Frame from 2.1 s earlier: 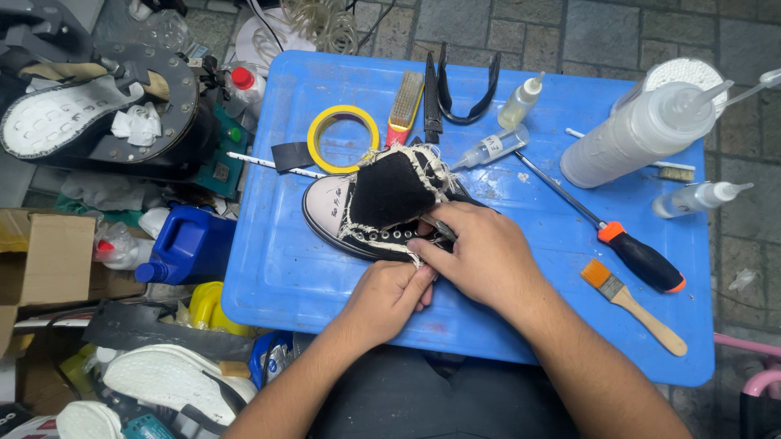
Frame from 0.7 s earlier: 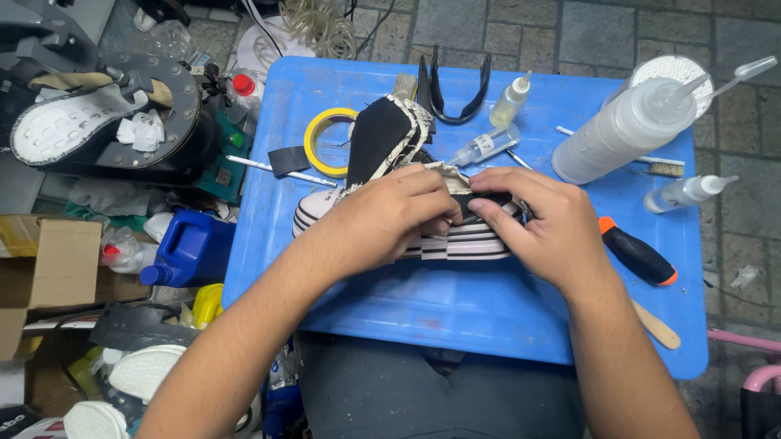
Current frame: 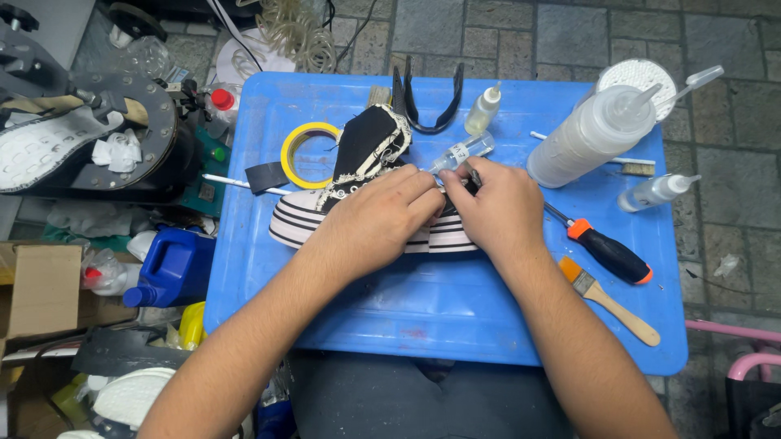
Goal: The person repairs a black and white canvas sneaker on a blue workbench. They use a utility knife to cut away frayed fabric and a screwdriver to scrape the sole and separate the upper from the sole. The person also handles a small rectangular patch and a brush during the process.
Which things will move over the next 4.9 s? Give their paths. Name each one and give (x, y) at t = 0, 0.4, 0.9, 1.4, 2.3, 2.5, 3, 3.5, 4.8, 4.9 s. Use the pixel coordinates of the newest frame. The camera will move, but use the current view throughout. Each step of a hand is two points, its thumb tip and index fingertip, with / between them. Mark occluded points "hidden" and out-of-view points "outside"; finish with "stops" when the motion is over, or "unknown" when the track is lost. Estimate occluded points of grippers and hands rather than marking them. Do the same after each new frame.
black and white canvas sneaker: (381, 205) (380, 205) (379, 201) (376, 201) (372, 228) stops
red and grey utility knife: (471, 180) (473, 178) (482, 180) (482, 182) (469, 240) (484, 236) (488, 232) (489, 224) (480, 221) (481, 222)
small rectangular label patch: hidden hidden (423, 206) (422, 204) (409, 227) stops
left hand: (423, 220)/(431, 207) (423, 221)/(431, 208) (426, 223)/(414, 206) (404, 233)/(420, 196) (382, 271)/(404, 215) (381, 271)/(403, 216) (381, 273)/(403, 218) (382, 274)/(406, 217) (384, 271)/(406, 206) (384, 272)/(406, 207)
right hand: (444, 175)/(460, 180) (443, 174)/(462, 181) (450, 171)/(462, 177) (448, 177)/(462, 182) (448, 250)/(449, 233) (446, 253)/(444, 238) (448, 253)/(443, 239) (450, 252)/(429, 235) (444, 252)/(416, 233) (444, 252)/(418, 235)

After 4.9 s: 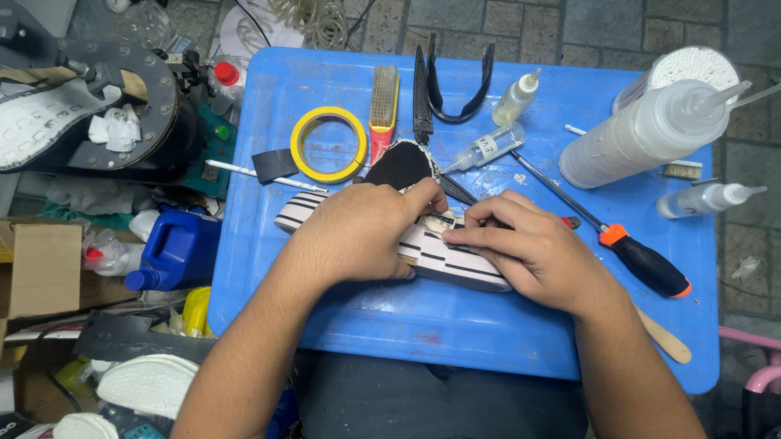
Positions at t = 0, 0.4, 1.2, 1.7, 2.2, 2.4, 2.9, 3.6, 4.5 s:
black and white canvas sneaker: (397, 228) (401, 227) (386, 218) (382, 220) (388, 228) (387, 229) (388, 227) (390, 226) (394, 223)
red and grey utility knife: (519, 226) (520, 231) (513, 240) (503, 241) (528, 208) (529, 204) (534, 204) (535, 213) (539, 219)
small rectangular label patch: (436, 224) (444, 231) (433, 227) (431, 231) (434, 245) (432, 243) (434, 242) (435, 235) (437, 234)
left hand: (410, 274)/(435, 206) (444, 266)/(454, 209) (438, 214)/(435, 205) (433, 217)/(425, 212) (445, 229)/(437, 222) (445, 230)/(440, 222) (444, 227)/(439, 219) (441, 216)/(437, 214) (438, 217)/(437, 212)
right hand: (475, 256)/(448, 237) (502, 230)/(490, 216) (482, 244)/(473, 220) (469, 243)/(462, 220) (482, 249)/(463, 239) (487, 257)/(463, 249) (481, 254)/(462, 242) (473, 242)/(467, 237) (488, 241)/(474, 236)

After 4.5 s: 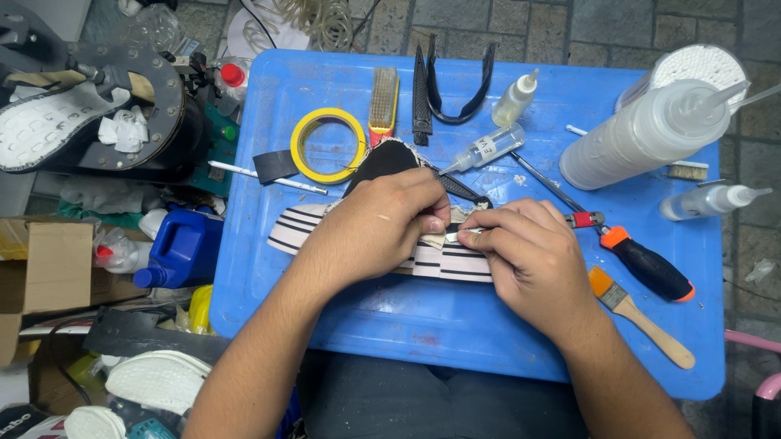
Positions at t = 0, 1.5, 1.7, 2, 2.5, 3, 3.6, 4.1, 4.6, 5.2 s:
black and white canvas sneaker: (390, 226) (383, 225) (383, 224) (382, 225) (385, 224) (382, 224) (383, 224) (385, 225) (381, 227) (376, 259)
red and grey utility knife: (537, 223) (500, 255) (500, 256) (503, 261) (511, 261) (517, 228) (507, 225) (508, 225) (504, 250) (525, 244)
small rectangular label patch: (433, 238) (430, 239) (430, 239) (432, 239) (433, 234) (428, 231) (429, 229) (429, 228) (432, 227) (416, 279)
left hand: (435, 221)/(434, 216) (440, 224)/(432, 218) (440, 225)/(432, 219) (441, 225)/(431, 219) (441, 217)/(431, 212) (439, 213)/(435, 208) (440, 212)/(439, 206) (437, 210)/(439, 202) (434, 241)/(435, 215) (396, 269)/(399, 247)
right hand: (485, 244)/(471, 240) (466, 244)/(460, 227) (465, 246)/(458, 228) (468, 248)/(461, 231) (470, 251)/(463, 234) (476, 259)/(450, 241) (468, 251)/(447, 234) (468, 250)/(451, 234) (481, 252)/(473, 235) (509, 213)/(504, 201)

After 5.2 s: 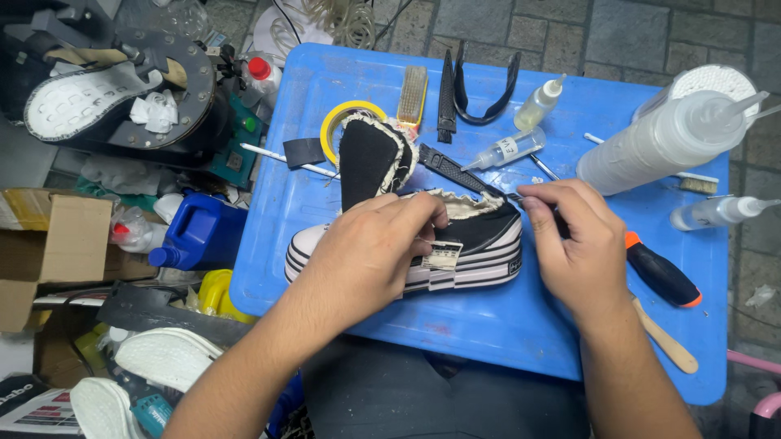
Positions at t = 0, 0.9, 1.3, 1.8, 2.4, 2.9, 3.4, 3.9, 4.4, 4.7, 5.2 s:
black and white canvas sneaker: (405, 234) (416, 246) (413, 247) (415, 249) (415, 254) (419, 254) stops
red and grey utility knife: (555, 219) (574, 279) stops
small rectangular label patch: (443, 255) (448, 276) (455, 281) (453, 278) (450, 275) (452, 281) (453, 281) (453, 280) (451, 281) (458, 276) (458, 278)
left hand: (424, 246)/(429, 224) (436, 280)/(439, 260) (438, 269)/(443, 258) (468, 247)/(479, 223) (496, 244)/(519, 199) (496, 210)/(517, 199) (487, 211)/(519, 199) stops
right hand: (532, 202)/(528, 191) (454, 289)/(462, 269) (459, 294)/(478, 285) (449, 293)/(472, 277) (457, 288)/(484, 283) (457, 291)/(478, 297) (441, 297)/(484, 264) (460, 293)/(488, 291) (448, 299)/(469, 308) (448, 287)/(478, 305) (439, 296)/(461, 292)

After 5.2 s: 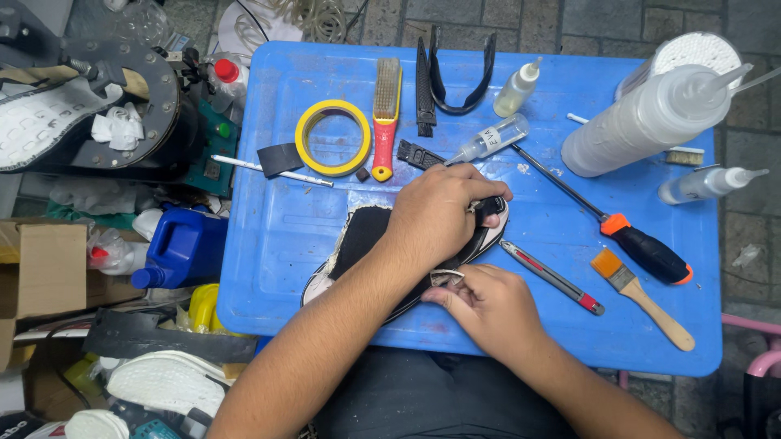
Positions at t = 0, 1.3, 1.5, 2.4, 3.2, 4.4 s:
left hand: (471, 207)/(506, 196) (477, 206)/(509, 194) (475, 205)/(508, 194) (482, 209)/(511, 196) (478, 210)/(509, 197) (495, 225)/(509, 192)
right hand: (429, 298)/(451, 291) (445, 288)/(470, 297) (429, 294)/(449, 296) (440, 288)/(459, 312) (457, 294)/(445, 286) (432, 282)/(427, 278)

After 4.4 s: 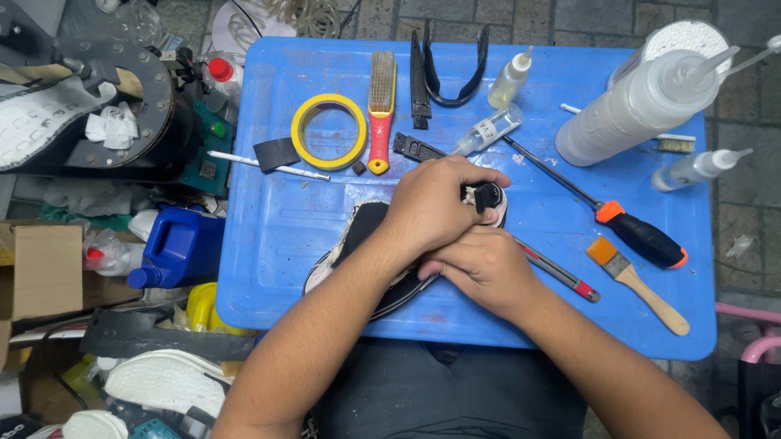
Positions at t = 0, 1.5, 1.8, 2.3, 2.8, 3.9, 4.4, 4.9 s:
small rectangular label patch: hidden hidden hidden (437, 275) hidden (460, 233) (525, 247) (523, 241)
left hand: (492, 215)/(505, 182) (478, 221)/(501, 187) (486, 222)/(502, 186) (493, 218)/(502, 182) (481, 222)/(504, 189) (490, 209)/(503, 185) (478, 215)/(474, 193) (418, 299)/(427, 268)
right hand: (432, 272)/(427, 268) (426, 243)/(421, 241) (421, 243)/(418, 239) (439, 272)/(422, 263) (426, 243)/(423, 242) (461, 226)/(453, 223) (513, 248)/(525, 232) (506, 256)/(520, 227)

